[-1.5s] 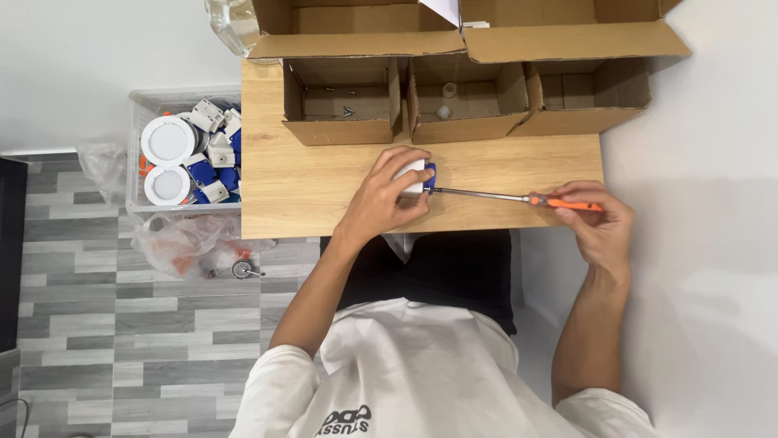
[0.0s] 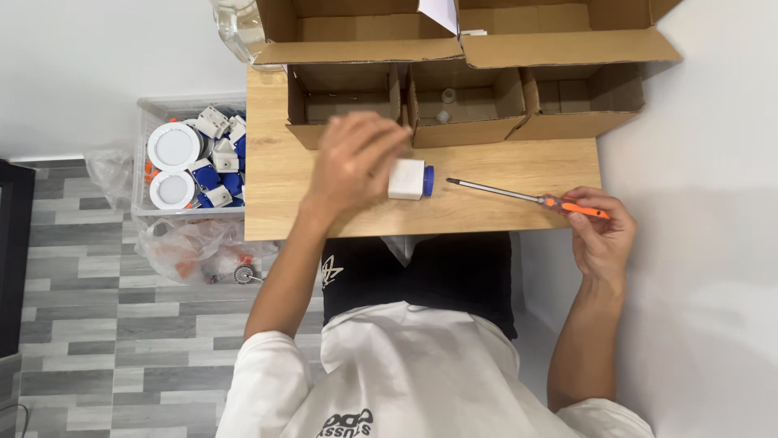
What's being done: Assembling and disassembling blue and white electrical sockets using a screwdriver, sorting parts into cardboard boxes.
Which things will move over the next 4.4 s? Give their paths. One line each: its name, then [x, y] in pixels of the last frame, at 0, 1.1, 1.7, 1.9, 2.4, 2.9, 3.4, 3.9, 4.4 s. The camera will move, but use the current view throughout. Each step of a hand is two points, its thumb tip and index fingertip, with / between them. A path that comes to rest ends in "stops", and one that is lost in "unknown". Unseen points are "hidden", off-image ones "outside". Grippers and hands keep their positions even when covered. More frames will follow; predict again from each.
orange-handled screwdriver: [530, 198] [518, 200] stops
left hand: [401, 152]/[410, 133] [432, 196]/[437, 176] [429, 197]/[440, 181] [429, 197]/[440, 181] [429, 196]/[439, 177] stops
right hand: [573, 214]/[579, 206] [566, 204]/[565, 198] [559, 199]/[556, 194] [561, 191]/[542, 200] [538, 212]/[546, 196] [543, 204]/[544, 191] [551, 192]/[535, 199] [535, 211]/[538, 191] [535, 219]/[549, 189]

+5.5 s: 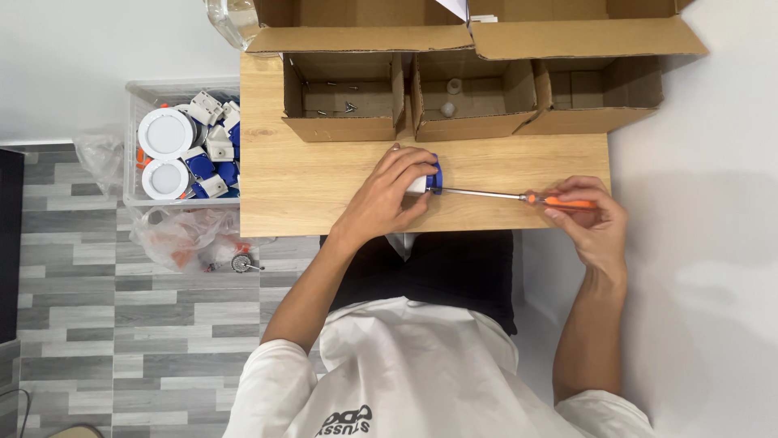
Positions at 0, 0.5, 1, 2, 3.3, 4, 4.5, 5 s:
orange-handled screwdriver: [520, 197] [522, 198] [520, 200] [518, 202] [512, 185] [493, 171] stops
white socket housing: [417, 179] [416, 179] [417, 178] [416, 178] [411, 173] [413, 171] [391, 167] [347, 159]
left hand: [430, 193]/[438, 170] [428, 193]/[437, 171] [426, 194]/[436, 171] [428, 194]/[436, 175] [379, 119]/[368, 122] [423, 184]/[425, 158] [402, 184]/[402, 156] [380, 185]/[388, 166]
right hand: [544, 209]/[559, 195] [558, 198]/[564, 191] [550, 198]/[560, 188] [547, 211]/[551, 191] [530, 202]/[544, 186] [436, 202]/[442, 145] [433, 201]/[434, 156] [443, 213]/[449, 169]

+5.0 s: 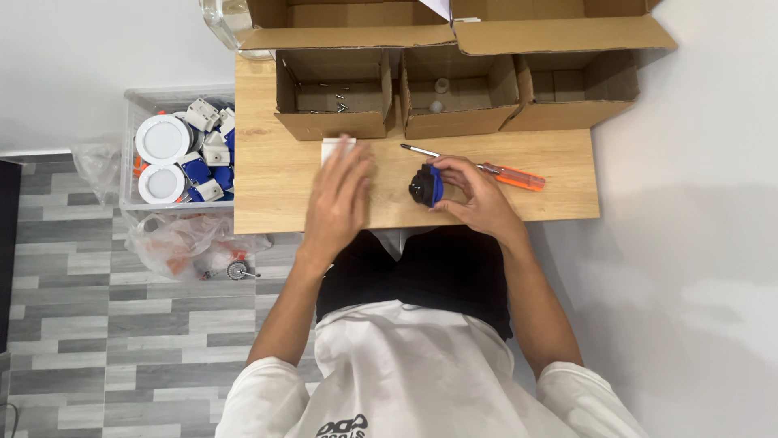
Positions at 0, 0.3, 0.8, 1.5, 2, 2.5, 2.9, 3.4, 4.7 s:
blue socket with flip lid: [427, 185] [433, 189] [434, 190] [435, 185] [436, 184] [437, 184] [435, 185] [416, 176] [417, 171]
black gasket ring: hidden hidden [431, 192] [474, 105] [542, 93] [525, 155] [525, 155] [518, 157] hidden
left hand: [368, 178]/[375, 160] [427, 179]/[443, 161] [423, 177]/[432, 171] [452, 99]/[457, 99] [565, 76]/[551, 73] [473, 106]/[475, 109] [459, 207]/[446, 155] [439, 192]/[415, 153] [438, 191]/[408, 159]
right hand: [431, 208]/[436, 164] [435, 208]/[445, 161] [437, 211]/[447, 165] [438, 207]/[451, 167] [438, 207]/[449, 164] [436, 207]/[452, 160] [435, 207]/[449, 166] [505, 178]/[510, 166] [477, 174]/[475, 166]

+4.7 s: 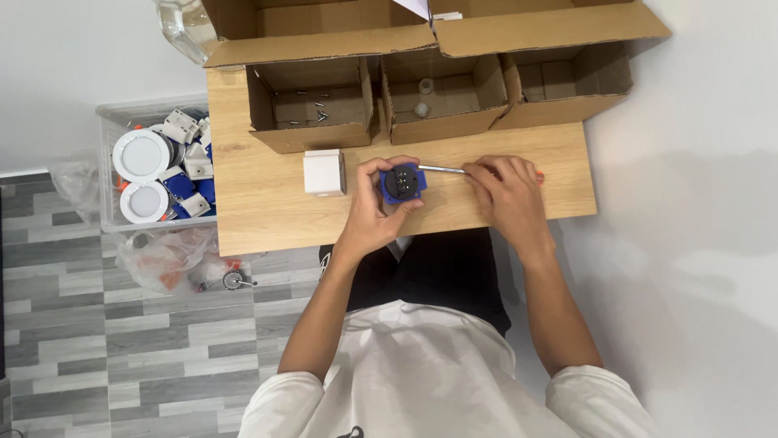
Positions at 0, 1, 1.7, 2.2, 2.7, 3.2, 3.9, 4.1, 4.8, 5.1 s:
orange-handled screwdriver: [466, 172] [465, 213] [467, 215] [468, 227] [470, 222] [464, 218] [464, 216] [465, 224] [473, 220] [469, 219]
blue socket with flip lid: [402, 183] [396, 197] [396, 196] [400, 205] [397, 199] stops
left hand: [426, 201]/[392, 170] [422, 203]/[408, 179] [420, 207]/[409, 183] [421, 216]/[414, 197] [420, 209]/[410, 190] [416, 211]/[409, 190] [421, 212]/[412, 190] [421, 216]/[414, 197] [418, 211]/[412, 187] [418, 213]/[412, 186]
right hand: [466, 178]/[463, 169] [477, 225]/[460, 213] [478, 227]/[463, 215] [473, 236]/[457, 223] [479, 232]/[464, 218] [471, 228]/[456, 218] [474, 225]/[454, 213] [470, 233]/[452, 220] [476, 226]/[462, 215] [472, 226]/[459, 217]

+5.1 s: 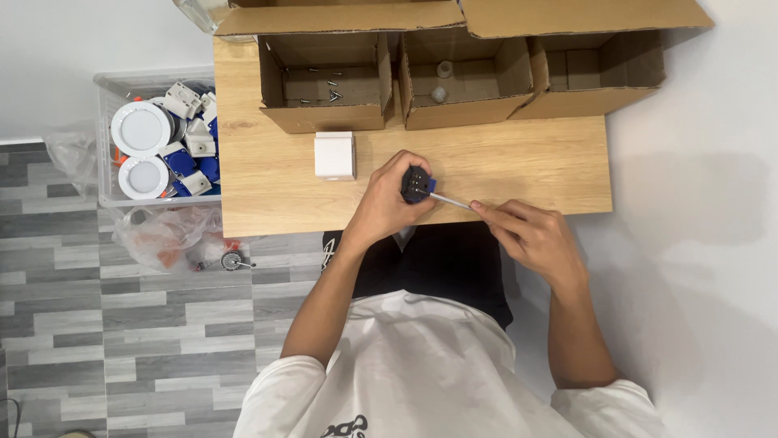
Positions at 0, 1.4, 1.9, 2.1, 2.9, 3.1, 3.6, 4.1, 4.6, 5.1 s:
orange-handled screwdriver: [485, 212] [512, 190] [493, 164] [484, 156] stops
blue socket with flip lid: [417, 185] [418, 174] [420, 162] [426, 165] [428, 167] [430, 170] [435, 167] [430, 177] [421, 189] [422, 189]
left hand: [431, 202]/[428, 174] [429, 196]/[426, 160] [428, 188]/[418, 132] [436, 193]/[423, 138] [427, 186]/[437, 152] [418, 187]/[438, 153] [427, 185]/[435, 156] [435, 197]/[422, 151] [401, 163]/[412, 152] [406, 169]/[415, 157]
right hand: [488, 218]/[475, 209] [513, 199]/[506, 184] [487, 165]/[476, 161] [478, 156]/[472, 151] [423, 191]/[439, 142] [423, 195]/[438, 142] [445, 193]/[444, 131] [441, 203]/[428, 146] [437, 214]/[419, 155] [436, 213]/[420, 154]

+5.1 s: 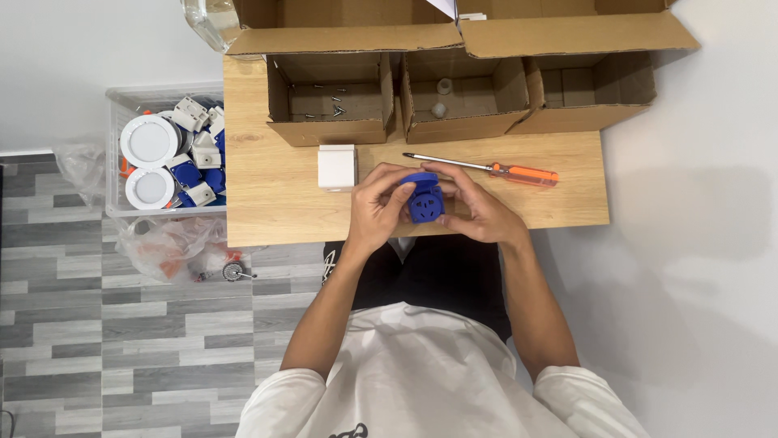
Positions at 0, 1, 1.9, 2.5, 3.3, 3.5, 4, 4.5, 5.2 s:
blue socket with flip lid: [424, 200] [439, 189] [439, 191] [438, 179] [430, 178] [432, 174] [372, 72] [304, 25] [304, 25]
left hand: [408, 180]/[417, 168] [437, 212]/[435, 161] [441, 216]/[427, 167] [431, 196]/[427, 160] [437, 202]/[426, 165] [439, 201]/[438, 168] [413, 103]/[363, 42] [339, 11]/outside [365, 195]/[343, 146]
right hand: [437, 223]/[422, 165] [451, 210]/[448, 162] [452, 213]/[440, 163] [435, 199]/[440, 165] [444, 206]/[446, 148] [442, 195]/[446, 154] [444, 197]/[443, 155] [441, 196]/[431, 168] [430, 202]/[421, 179]

